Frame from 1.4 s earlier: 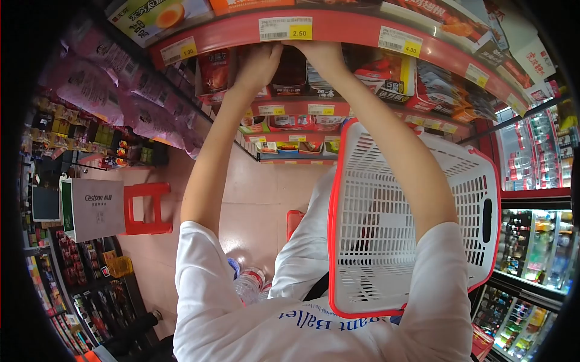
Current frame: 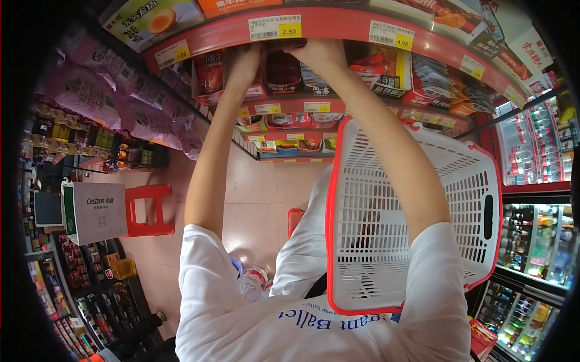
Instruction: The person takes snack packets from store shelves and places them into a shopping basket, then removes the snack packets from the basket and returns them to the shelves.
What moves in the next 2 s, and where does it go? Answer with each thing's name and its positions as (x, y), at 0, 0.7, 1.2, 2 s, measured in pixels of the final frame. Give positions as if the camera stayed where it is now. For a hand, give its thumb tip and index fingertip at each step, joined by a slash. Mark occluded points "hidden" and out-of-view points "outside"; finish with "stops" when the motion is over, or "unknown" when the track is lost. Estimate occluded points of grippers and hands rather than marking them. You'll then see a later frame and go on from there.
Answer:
left hand: (259, 34)/(257, 39) (259, 33)/(261, 30) (270, 44)/(264, 38) (273, 34)/(260, 24)
right hand: (283, 45)/(293, 25) (285, 37)/(295, 22) (283, 41)/(294, 23) (295, 33)/(301, 23)

